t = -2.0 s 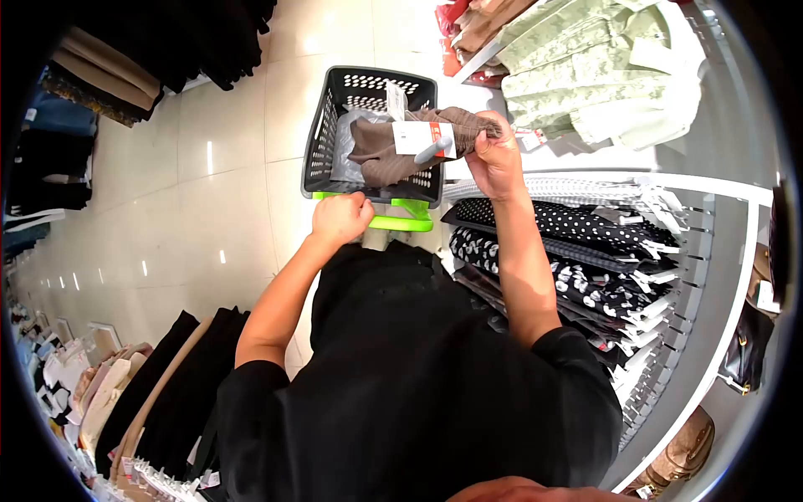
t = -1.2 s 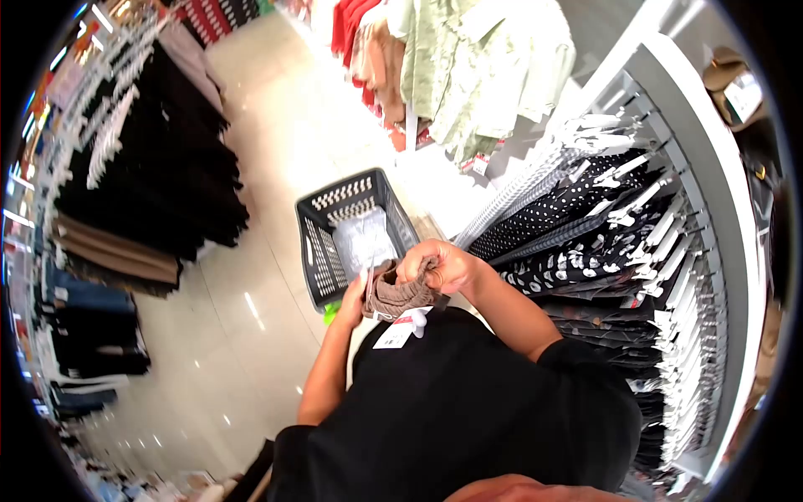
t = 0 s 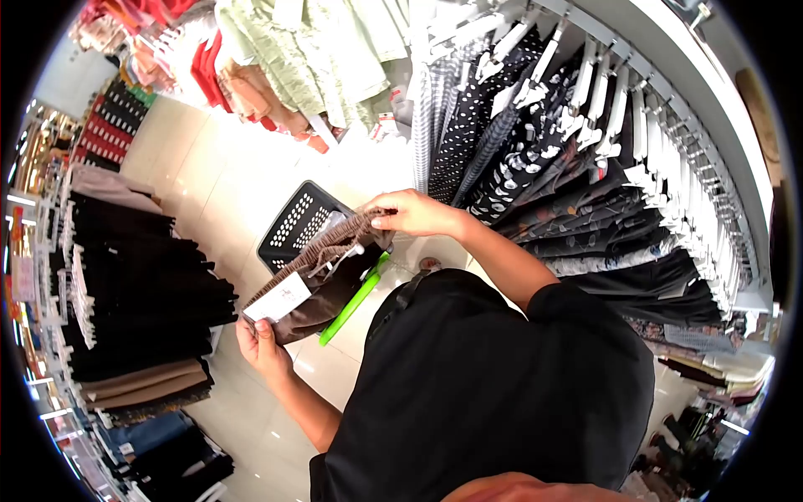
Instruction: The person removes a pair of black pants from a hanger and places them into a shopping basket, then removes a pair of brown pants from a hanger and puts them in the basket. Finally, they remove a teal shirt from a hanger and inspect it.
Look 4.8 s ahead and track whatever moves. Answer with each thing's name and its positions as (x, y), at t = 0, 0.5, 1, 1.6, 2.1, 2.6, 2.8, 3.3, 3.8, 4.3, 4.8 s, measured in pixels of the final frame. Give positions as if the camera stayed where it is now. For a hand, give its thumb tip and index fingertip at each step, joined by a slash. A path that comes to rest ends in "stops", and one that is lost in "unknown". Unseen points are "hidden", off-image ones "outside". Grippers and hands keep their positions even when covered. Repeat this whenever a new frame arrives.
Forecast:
brown pants: (321, 276) (346, 283) (327, 288) (311, 303) (363, 344) (352, 339) (346, 307) (341, 272) (285, 305) (317, 176) (351, 145)
dark shopping basket with green handle: (311, 238) (311, 238) (311, 238) (311, 238) (311, 238) (311, 238) (311, 238) (311, 238) (311, 238) (311, 238) (297, 268)
left hand: (258, 322)/(258, 314) (306, 299)/(305, 297) (264, 346)/(262, 320) (228, 392)/(216, 360) (292, 436)/(300, 428) (325, 437)/(335, 412) (285, 362)/(272, 330) (272, 337)/(260, 314) (234, 257)/(225, 235) (325, 298)/(310, 285) (344, 304)/(328, 312)
right hand: (376, 223)/(368, 214) (464, 159)/(458, 140) (395, 262)/(366, 201) (377, 246)/(360, 238) (481, 299)/(463, 312) (446, 304)/(441, 326) (429, 253)/(398, 275) (368, 193)/(336, 218) (288, 223)/(264, 223) (357, 56)/(297, 64) outside

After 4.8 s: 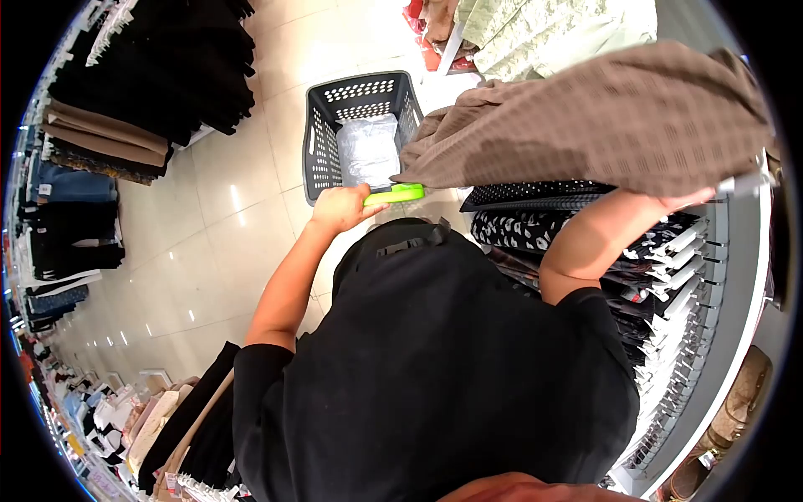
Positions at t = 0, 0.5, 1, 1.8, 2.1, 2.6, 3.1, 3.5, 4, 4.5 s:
brown pants: (590, 125) (616, 201) (605, 207) (583, 134) (543, 100) (513, 120) (499, 153) (519, 187) (459, 186) (441, 202)
dark shopping basket with green handle: (363, 138) (355, 107) (345, 100) (341, 100) (471, 106) stops
left hand: (384, 206)/(358, 200) (365, 150)/(340, 148) (330, 144)/(306, 141) (336, 142)/(327, 125) (521, 135)/(488, 54) (421, 63)/(428, 51) (373, 90)/(373, 73) (264, 135)/(342, 91) (337, 137)/(370, 107) (382, 165)/(398, 126)
right hand: (726, 144)/(715, 90) (760, 247)/(765, 191) (766, 270)/(774, 210) (668, 161)/(656, 127) (603, 151)/(587, 100) (606, 143)/(589, 128) (609, 169)/(600, 151) (656, 178)/(627, 149) (624, 140)/(635, 126) (669, 131)/(670, 132)

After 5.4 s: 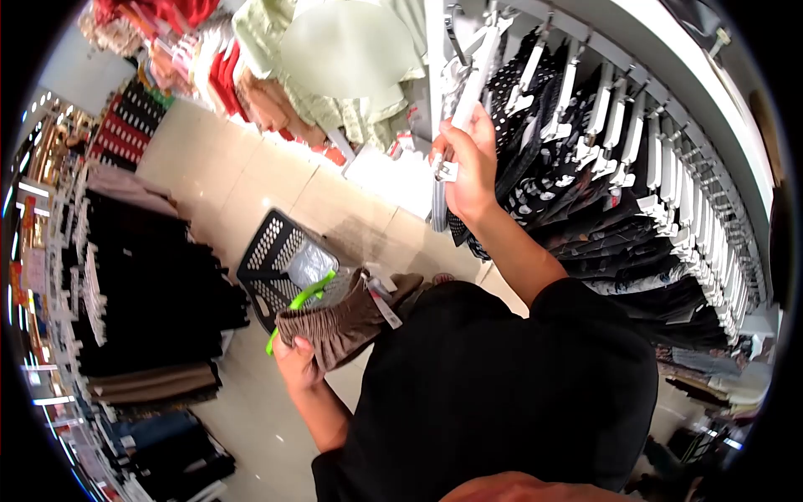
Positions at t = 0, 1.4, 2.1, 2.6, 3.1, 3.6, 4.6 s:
brown pants: (349, 320) (291, 311) (299, 299) (330, 279) (336, 294) (341, 285) (344, 311)
white clip hanger: (472, 90) (327, 304) (343, 316) (341, 293) (376, 253) (397, 227) (361, 281)
left hand: (296, 342)/(295, 310) (235, 301)/(248, 275) (310, 323)/(306, 292) (353, 307)/(345, 287) (339, 315)/(329, 302) (329, 303)/(319, 286) (336, 311)/(338, 292)
right hand: (447, 124)/(451, 107) (441, 293)/(377, 316) (405, 273)/(377, 297) (362, 316)/(341, 272) (415, 273)/(393, 241) (416, 205)/(391, 200) (386, 299)/(372, 264)

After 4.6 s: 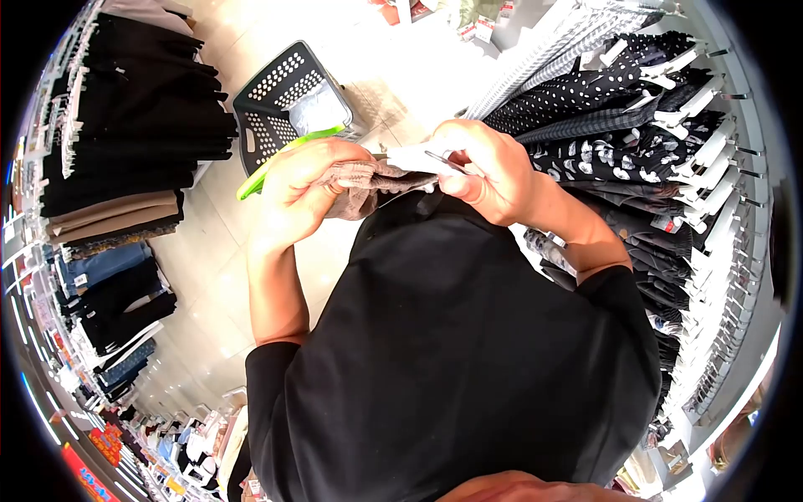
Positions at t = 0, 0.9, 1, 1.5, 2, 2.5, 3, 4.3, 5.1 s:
brown pants: (364, 186) (345, 178) (344, 174) (350, 161) (363, 156) (373, 165) (393, 173) (379, 176) (350, 172)
white clip hanger: (439, 163) (422, 136) (416, 137) (404, 129) (405, 127) (406, 132) (405, 137) (447, 129) (427, 121)
left hand: (353, 183)/(366, 157) (331, 180)/(343, 158) (334, 175)/(343, 154) (340, 155)/(343, 138) (355, 150)/(355, 136) (366, 159)/(363, 144) (402, 166)/(384, 139) (297, 144)/(305, 118) (287, 140)/(294, 114)
right hand: (435, 195)/(432, 139) (439, 136)/(422, 113) (442, 138)/(417, 117) (451, 127)/(410, 104) (442, 119)/(408, 102) (444, 130)/(413, 107) (437, 133)/(405, 101) (438, 111)/(440, 78) (409, 131)/(386, 103)

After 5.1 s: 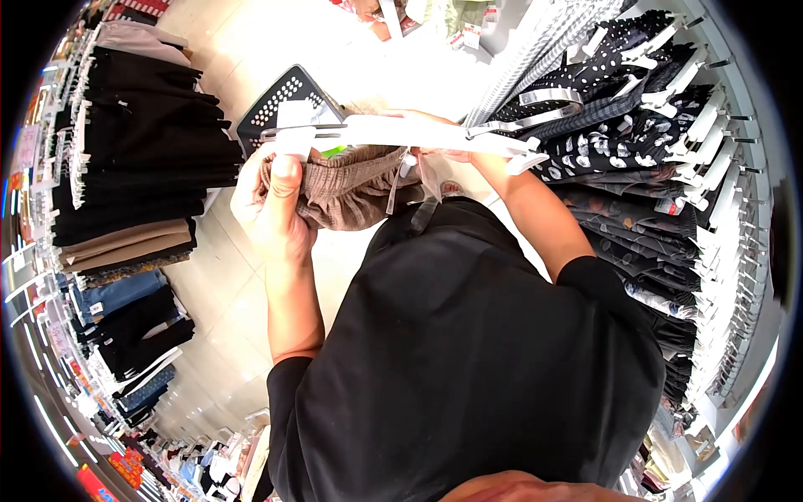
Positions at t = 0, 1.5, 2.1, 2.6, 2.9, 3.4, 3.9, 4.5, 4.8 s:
brown pants: (351, 188) (372, 194) (416, 195) (448, 188) (423, 180) (422, 158) (444, 142) (454, 136) (453, 143)
white clip hanger: (414, 133) (378, 124) (410, 139) (435, 146) (417, 126) (394, 88) (366, 89) (413, 69) (419, 62)
left hand: (287, 162)/(291, 138) (283, 190)/(291, 174) (320, 194)/(331, 182) (355, 207)/(349, 199) (391, 143)/(375, 86) (369, 104)/(375, 35) (349, 96)/(346, 30) (403, 87)/(381, 34) (415, 72)/(397, 21)
right hand: (406, 144)/(381, 119) (512, 109)/(492, 117) (536, 123)/(506, 117) (509, 146)/(492, 136) (433, 136)/(428, 118) (415, 110)/(410, 81) (527, 90)/(505, 51) (541, 83)/(534, 56) (537, 92)/(530, 63)

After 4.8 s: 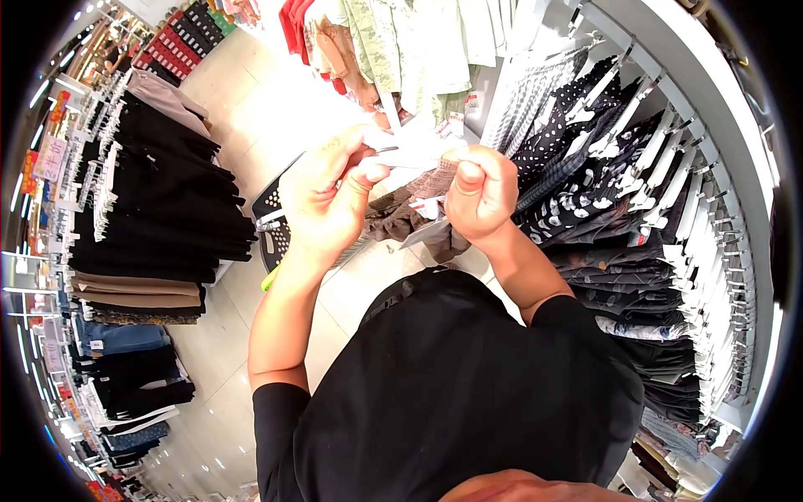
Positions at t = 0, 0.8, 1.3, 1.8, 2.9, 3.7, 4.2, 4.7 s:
brown pants: (414, 207) (429, 220) (460, 223) (491, 206) (492, 178) (491, 202) (497, 183) (527, 144)
white clip hanger: (389, 157) (402, 167) (461, 181) (498, 145) (513, 139) (531, 185) (540, 160) (512, 139)
left hand: (387, 164)/(376, 132) (411, 168)/(405, 138) (458, 179)/(470, 150) (408, 151)/(385, 121) (449, 97)/(448, 77) (517, 118)/(521, 89) (503, 131)/(504, 102) (511, 125)/(530, 140)
right hand: (461, 166)/(462, 147) (451, 150)/(453, 135) (450, 197)/(462, 178) (582, 173)/(563, 166) (582, 204)/(571, 180) (527, 258)/(549, 221) (538, 227)/(556, 201) (437, 189)/(503, 160)

